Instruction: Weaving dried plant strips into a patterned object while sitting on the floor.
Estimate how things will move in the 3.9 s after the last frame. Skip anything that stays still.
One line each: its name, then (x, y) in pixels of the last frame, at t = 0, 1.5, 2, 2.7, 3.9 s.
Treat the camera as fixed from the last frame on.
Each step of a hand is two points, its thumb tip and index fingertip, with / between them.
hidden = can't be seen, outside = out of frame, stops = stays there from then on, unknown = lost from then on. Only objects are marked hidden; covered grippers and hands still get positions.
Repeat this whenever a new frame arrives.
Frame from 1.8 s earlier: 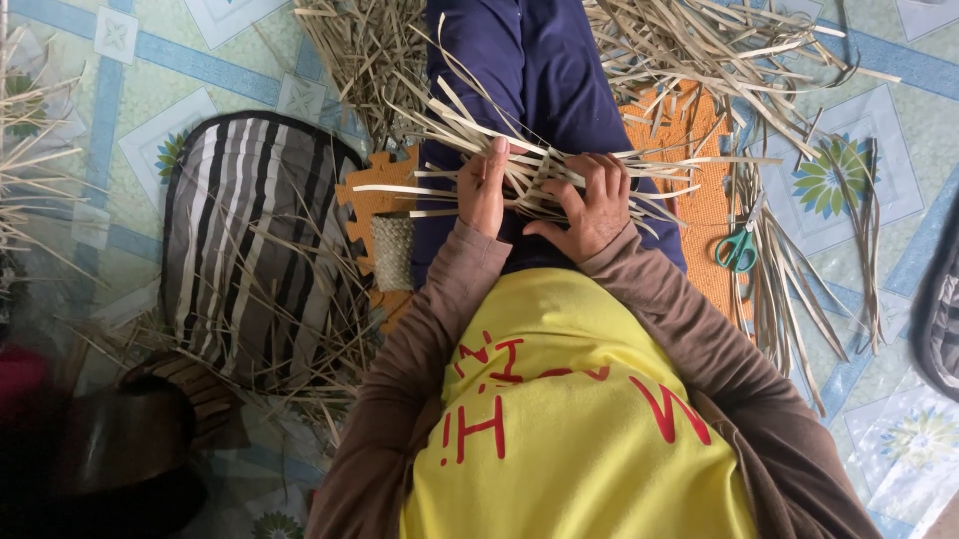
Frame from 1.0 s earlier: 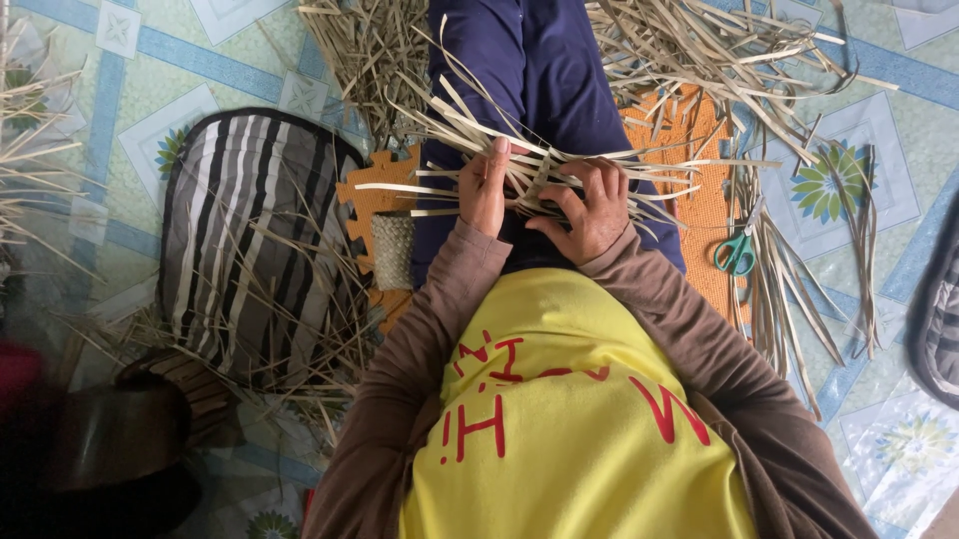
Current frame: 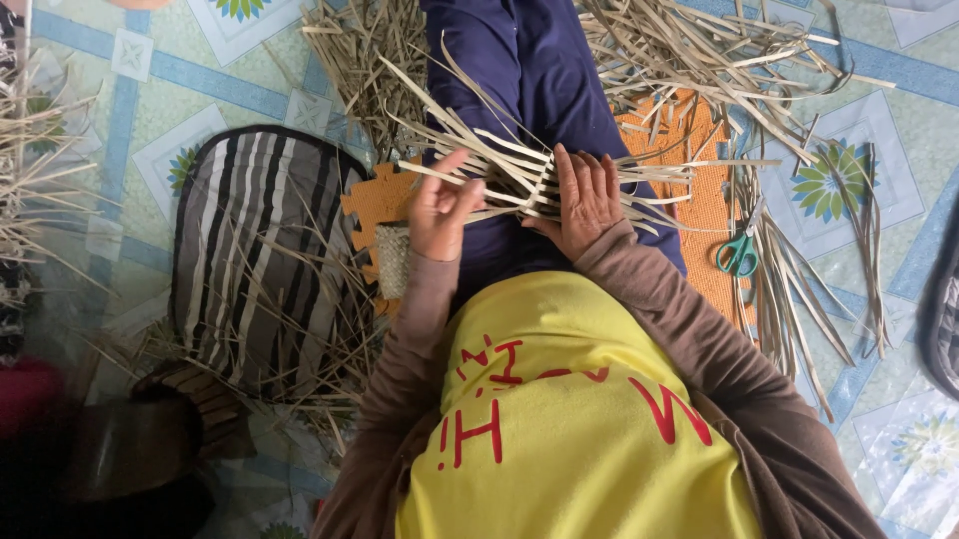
left hand: (478, 187)/(460, 154) (537, 160)/(527, 156) (445, 84)/(479, 72) outside (525, 204)/(519, 195)
right hand: (516, 228)/(560, 144) (519, 233)/(555, 152) (523, 227)/(559, 153) (523, 227)/(551, 162) (532, 213)/(565, 168)

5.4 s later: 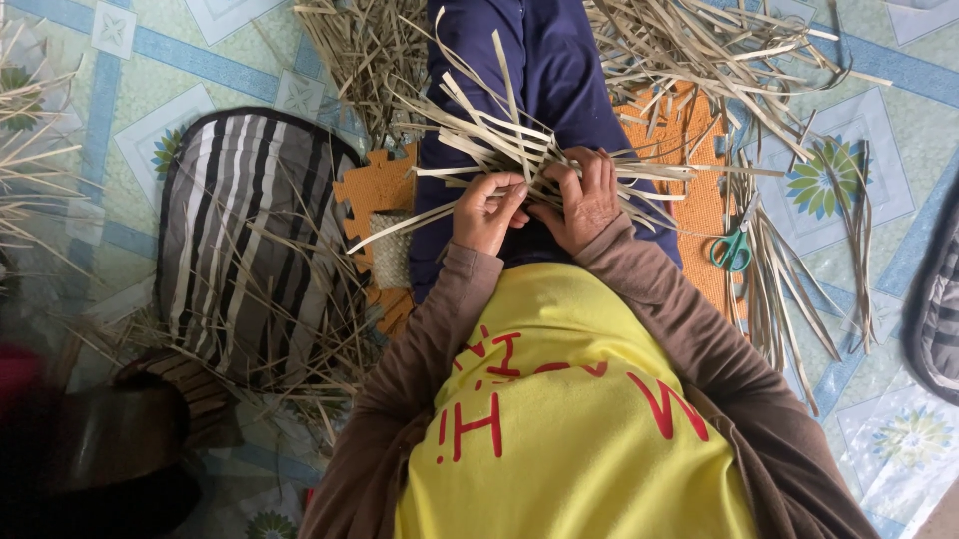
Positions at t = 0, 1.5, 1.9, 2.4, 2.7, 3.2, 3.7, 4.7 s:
left hand: (524, 190)/(519, 181) (518, 160)/(531, 154) (530, 165)/(528, 165) (526, 193)/(524, 192) (522, 191)/(516, 185) (515, 182)/(515, 184) (527, 190)/(518, 195) (540, 191)/(535, 189)
right hand: (526, 205)/(549, 169) (514, 209)/(564, 134) (514, 210)/(564, 134) (516, 207)/(566, 134) (516, 211)/(565, 137) (515, 208)/(565, 137) (522, 207)/(568, 137) (531, 175)/(535, 167)

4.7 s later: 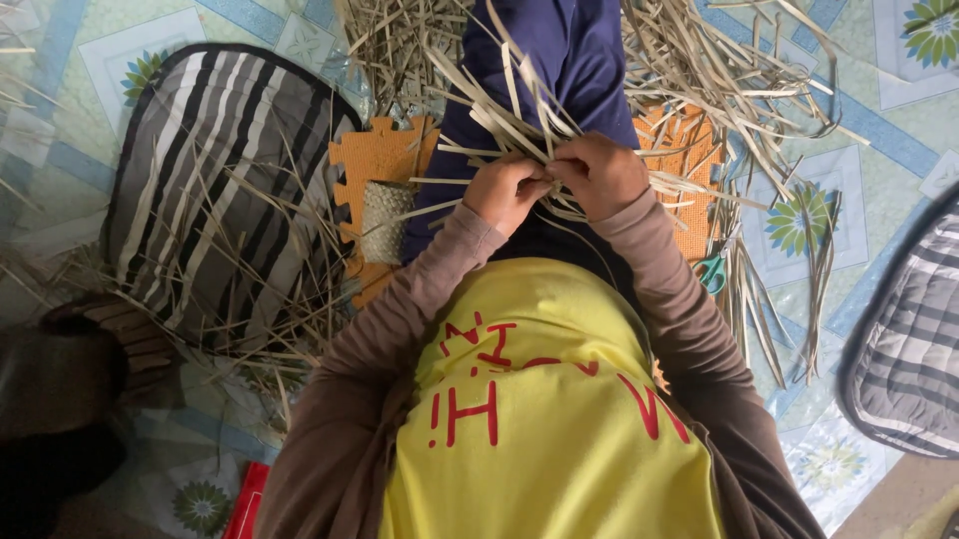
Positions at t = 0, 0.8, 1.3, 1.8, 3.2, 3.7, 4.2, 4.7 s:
partly woven bundle of dried plant strips: (550, 159) (566, 163) (568, 171) stops
right hand: (552, 164)/(558, 157) (555, 214)/(554, 210) (632, 145)/(615, 143) (619, 153)/(597, 148) (626, 157)/(598, 154) (621, 160)/(590, 160) (605, 162)/(580, 169) (602, 160)/(581, 166)

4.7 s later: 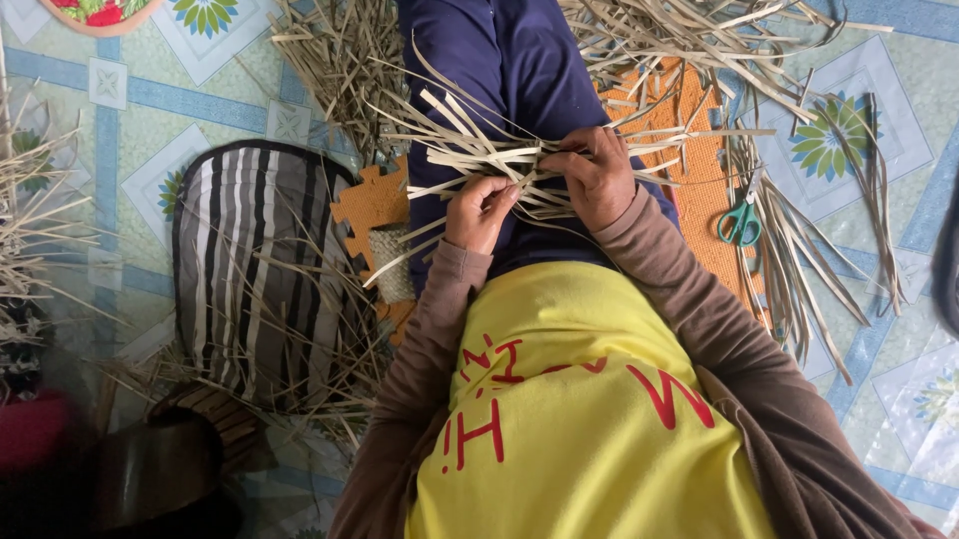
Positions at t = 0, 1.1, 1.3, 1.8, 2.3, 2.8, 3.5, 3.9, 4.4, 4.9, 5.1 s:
left hand: (518, 191)/(513, 185) (522, 185)/(526, 180) (522, 186)/(522, 181) (524, 180)/(527, 180) (520, 180)/(524, 174) (520, 179)/(519, 170) (531, 188)/(523, 186) (535, 189)/(519, 184) (531, 189)/(522, 206) (534, 194)/(534, 184) (530, 188)/(530, 197)
right hand: (560, 150)/(540, 162) (528, 199)/(531, 197) (537, 196)/(530, 196) (524, 163)/(524, 167) (533, 169)/(538, 162) (526, 158)/(523, 154) (541, 185)/(552, 181) (542, 190)/(547, 188) (542, 207)/(545, 206) (566, 166)/(545, 158) (658, 114)/(621, 85)

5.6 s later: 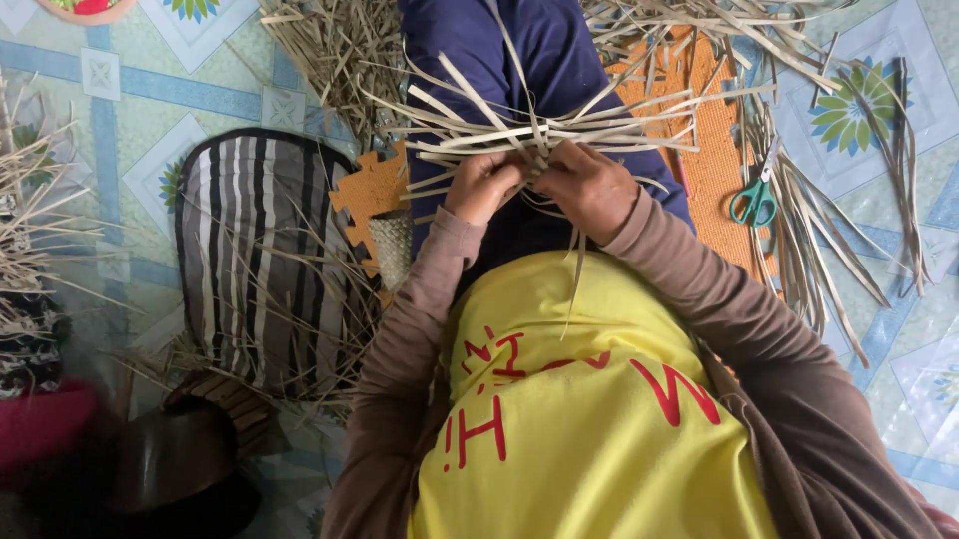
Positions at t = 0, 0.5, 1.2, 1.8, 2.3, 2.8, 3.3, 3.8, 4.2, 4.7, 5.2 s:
left hand: (527, 168)/(534, 176) (540, 165)/(536, 156) (548, 161)/(542, 159) (524, 150)/(531, 165) (520, 183)/(519, 178) (527, 175)/(529, 175) (531, 178)/(533, 172) (534, 175)/(535, 169) (542, 175)/(542, 168) (544, 177)/(539, 165) (550, 174)/(543, 176)
right hand: (540, 178)/(545, 189) (572, 170)/(577, 162) (564, 152)/(565, 152) (538, 179)/(535, 156) (544, 167)/(529, 158) (545, 177)/(532, 179) (544, 153)/(537, 153) (544, 169)/(544, 162) (550, 152)/(547, 158) (546, 158)/(552, 152) (541, 246)/(532, 217)

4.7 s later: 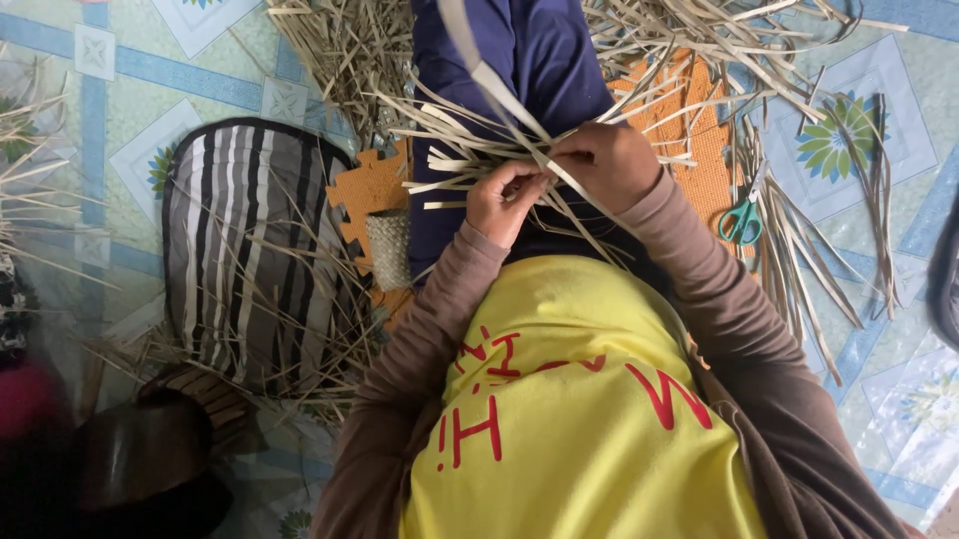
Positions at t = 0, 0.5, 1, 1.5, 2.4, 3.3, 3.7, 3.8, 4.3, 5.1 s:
left hand: (548, 181)/(543, 169) (552, 179)/(545, 181) (547, 172)/(540, 162) (550, 169)/(544, 177) (522, 170)/(523, 174) (538, 172)/(542, 173) (545, 175)/(548, 170) stops
right hand: (552, 162)/(558, 157) (545, 249)/(539, 220) (548, 187)/(553, 172) (549, 190)/(553, 168) (538, 164)/(541, 152) (551, 182)/(549, 180) (556, 187)/(554, 187) (561, 172)/(559, 174) (542, 157)/(551, 157) (545, 155)/(554, 153)

